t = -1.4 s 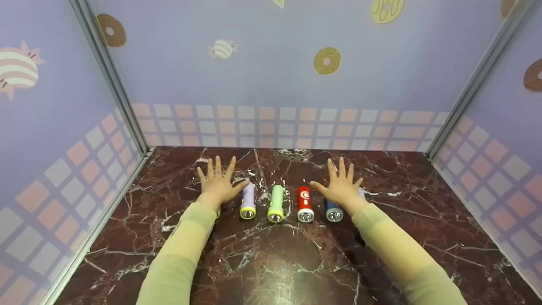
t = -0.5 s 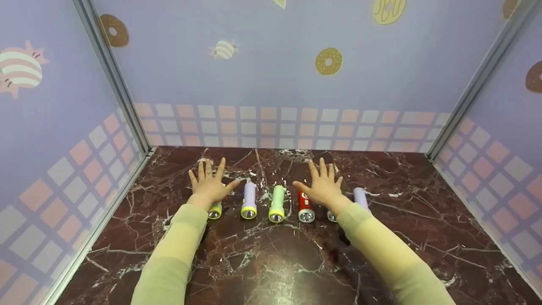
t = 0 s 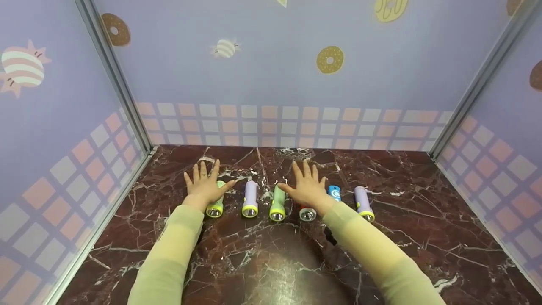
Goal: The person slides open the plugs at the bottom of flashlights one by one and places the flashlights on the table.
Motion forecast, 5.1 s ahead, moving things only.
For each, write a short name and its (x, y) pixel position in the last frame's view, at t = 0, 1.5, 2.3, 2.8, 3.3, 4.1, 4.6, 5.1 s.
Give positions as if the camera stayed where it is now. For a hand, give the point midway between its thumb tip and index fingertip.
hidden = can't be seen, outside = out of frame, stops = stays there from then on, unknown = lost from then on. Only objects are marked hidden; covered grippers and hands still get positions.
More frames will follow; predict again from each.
light green flashlight with yellow rim: (217, 200) (217, 200) (217, 200) (217, 200) (217, 201) (220, 196) (229, 189) (240, 186)
left hand: (223, 166) (210, 176) (215, 182) (217, 187) (216, 188) (218, 179) (226, 172) (235, 170)

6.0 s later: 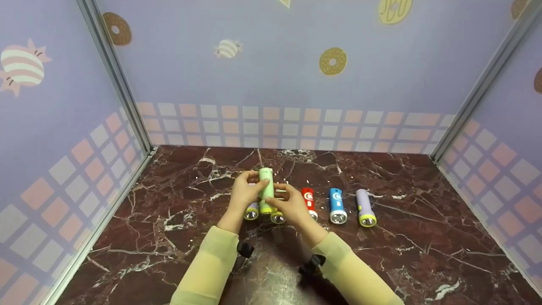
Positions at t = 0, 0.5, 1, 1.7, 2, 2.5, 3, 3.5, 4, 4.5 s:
light green flashlight with yellow rim: (266, 191) (279, 198) (290, 202) (295, 206) (296, 208) stops
left hand: (261, 174) (274, 179) (284, 184) (289, 188) (291, 190) stops
right hand: (266, 188) (280, 195) (290, 201) (296, 200) stops

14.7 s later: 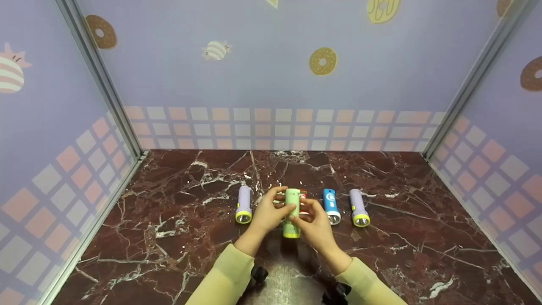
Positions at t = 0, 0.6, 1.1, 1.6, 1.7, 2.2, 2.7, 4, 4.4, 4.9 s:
light green flashlight with yellow rim: (291, 213) (287, 208) (284, 207) (284, 207) (284, 207) (282, 206) (271, 204) (235, 196) (226, 195) (217, 197)
left hand: (288, 193) (282, 189) (280, 187) (279, 188) (279, 188) (278, 188) (267, 186) (232, 177) (223, 176) (213, 177)
right hand: (292, 205) (293, 201) (287, 205) (285, 207) (285, 207) (284, 207) (273, 203) (236, 193) (228, 193) (220, 199)

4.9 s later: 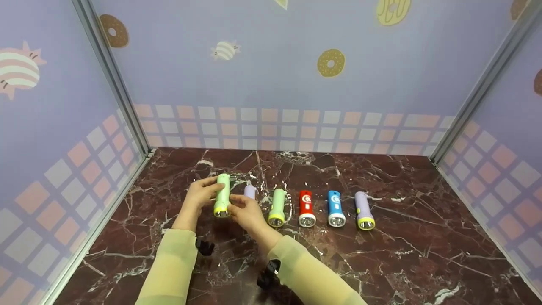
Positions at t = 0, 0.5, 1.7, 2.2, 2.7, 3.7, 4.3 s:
light green flashlight with yellow rim: (223, 196) (218, 199) (218, 205) stops
left hand: (219, 176) (215, 181) (214, 190) (214, 191) (214, 190) (213, 190) (215, 173)
right hand: (225, 198) (221, 207) (222, 216) (222, 216) (221, 215) (221, 206) (235, 192)

